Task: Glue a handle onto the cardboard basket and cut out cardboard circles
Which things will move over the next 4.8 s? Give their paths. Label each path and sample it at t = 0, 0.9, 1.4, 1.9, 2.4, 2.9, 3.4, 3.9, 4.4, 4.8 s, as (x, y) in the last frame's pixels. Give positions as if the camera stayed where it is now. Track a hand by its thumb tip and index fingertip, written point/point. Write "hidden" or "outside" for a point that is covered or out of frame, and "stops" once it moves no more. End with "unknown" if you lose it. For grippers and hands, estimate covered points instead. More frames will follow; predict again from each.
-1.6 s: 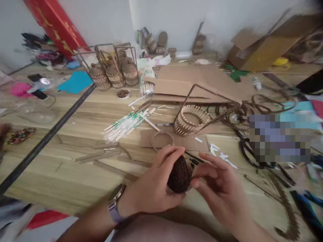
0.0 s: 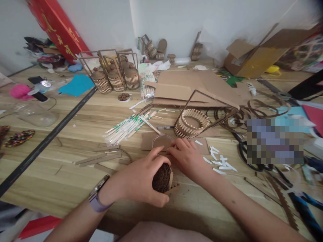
dark coiled cardboard disc: (162, 177) (172, 179) (175, 185) (178, 193) (170, 174) (172, 173) (172, 174) (172, 175) (173, 177) (174, 181)
round cardboard lid with rim: (163, 144) (169, 144) (171, 148) (173, 151) (165, 141) stops
small white tape strip: hidden hidden hidden hidden (193, 165) (186, 175) (185, 177) (184, 179) stops
left hand: (165, 203)/(169, 168) (178, 199)/(177, 159) (180, 203)/(179, 166) (182, 210)/(184, 171) (183, 198)/(176, 156) (187, 201)/(177, 155) (187, 201)/(177, 155) (189, 204)/(178, 156) (191, 205)/(180, 157) (192, 208)/(183, 161)
right hand: (171, 153)/(169, 154) (196, 160)/(194, 155) (188, 162)/(179, 160) (197, 155)/(194, 159) (195, 161)/(193, 162) (188, 173)/(186, 173) (187, 174)/(187, 174) (187, 174)/(187, 176) (185, 175)/(187, 178) (182, 181)/(186, 180)

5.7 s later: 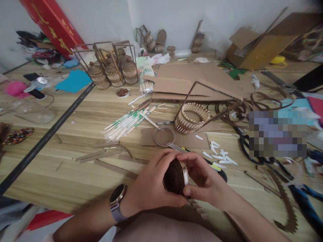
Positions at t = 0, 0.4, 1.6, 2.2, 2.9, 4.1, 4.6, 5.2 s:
dark coiled cardboard disc: (175, 177) (176, 176) (169, 163) (170, 164) (170, 164) (170, 163) (171, 164) (169, 166)
small white tape strip: (186, 176) hidden (177, 160) (177, 160) (177, 160) (177, 162) hidden hidden
left hand: (188, 204)/(182, 156) (189, 196)/(185, 154) (169, 169)/(172, 145) (169, 170)/(173, 146) (168, 171)/(173, 147) (168, 168)/(172, 146) (171, 169)/(174, 149) (169, 175)/(174, 149)
right hand: (181, 190)/(178, 160) (185, 170)/(183, 163) (184, 165)/(180, 171) (183, 165)/(178, 171) (185, 166)/(179, 171) (184, 165)/(179, 172) (185, 170)/(183, 175) (214, 153)/(213, 157)

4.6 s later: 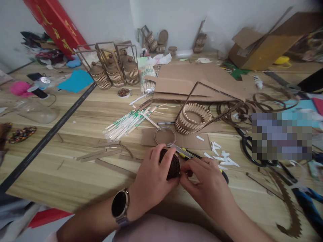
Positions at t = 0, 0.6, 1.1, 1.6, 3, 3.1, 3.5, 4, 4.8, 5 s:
dark coiled cardboard disc: (172, 165) (170, 166) (171, 167) (170, 165) (177, 173) (177, 173) (177, 173) (178, 175) (175, 175) (174, 176)
left hand: (171, 170)/(175, 149) (169, 176)/(175, 149) (175, 180)/(176, 150) (180, 179)/(176, 149) (182, 194)/(183, 156) (182, 192)/(183, 157) (175, 181)/(186, 162) (177, 179)/(192, 172) (190, 209)/(184, 154) (194, 215)/(185, 158)
right hand: (186, 170)/(183, 176) (215, 154)/(214, 158) (230, 147)/(227, 148) (216, 159)/(214, 164) (194, 169)/(192, 175) (193, 170)/(193, 175) (186, 172)/(191, 180) (187, 181)/(194, 180) (185, 186)/(180, 154) (184, 190)/(179, 155)

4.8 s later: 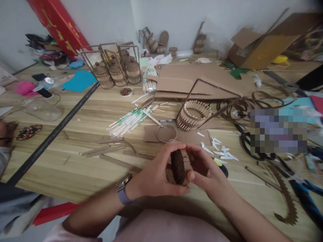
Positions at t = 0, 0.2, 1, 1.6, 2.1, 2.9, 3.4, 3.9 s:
dark coiled cardboard disc: (178, 167) (177, 168) (170, 158) (171, 161) (169, 161) (175, 170) (171, 168) (171, 168)
cardboard basket with handle: (194, 116) (194, 116) (194, 116) (194, 116) (194, 116) (193, 114) (184, 100) (182, 103)
black pen: (168, 120) (168, 120) (168, 120) (168, 120) (168, 120) (168, 120) (181, 119) (182, 122)
left hand: (192, 197)/(186, 147) (196, 201)/(187, 150) (173, 166)/(179, 146) (172, 170)/(180, 147) (171, 169)/(179, 147) (186, 196)/(185, 160) (167, 121)/(165, 123) (167, 120)/(166, 122)
right hand: (187, 174)/(182, 147) (186, 178)/(181, 147) (186, 175)/(193, 184) (188, 164)/(195, 179) (187, 163)/(194, 180) (224, 91)/(224, 101) (211, 65)/(210, 73) (203, 73)/(203, 81)

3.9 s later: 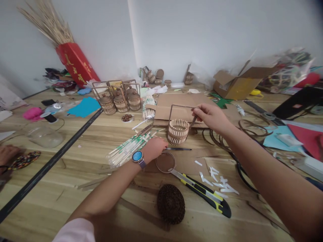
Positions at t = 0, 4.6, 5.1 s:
left hand: (165, 147)/(165, 149) (165, 148)/(166, 140) (163, 149)/(163, 141)
right hand: (193, 110)/(194, 116) (272, 178)/(270, 182) outside

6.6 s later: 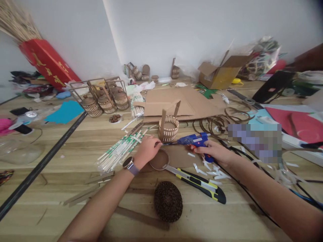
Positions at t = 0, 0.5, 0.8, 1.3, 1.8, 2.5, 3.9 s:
black pen: (172, 144) (171, 145) (177, 151) (180, 148) stops
blue hot glue gun: (196, 141) (194, 142) (196, 144) (198, 134) (196, 135) (196, 139) (200, 139)
left hand: (160, 143)/(161, 145) (161, 147)/(164, 147) (164, 151)/(166, 152) (166, 144)/(163, 123) (171, 141)/(165, 120) (171, 143)/(168, 120) (175, 144)/(164, 119)
right hand: (193, 151)/(192, 149) (192, 153)/(190, 150) (193, 155)/(191, 152) (196, 147)/(196, 142) (196, 148)/(196, 145) (189, 145)/(191, 146) (192, 144)/(192, 145)

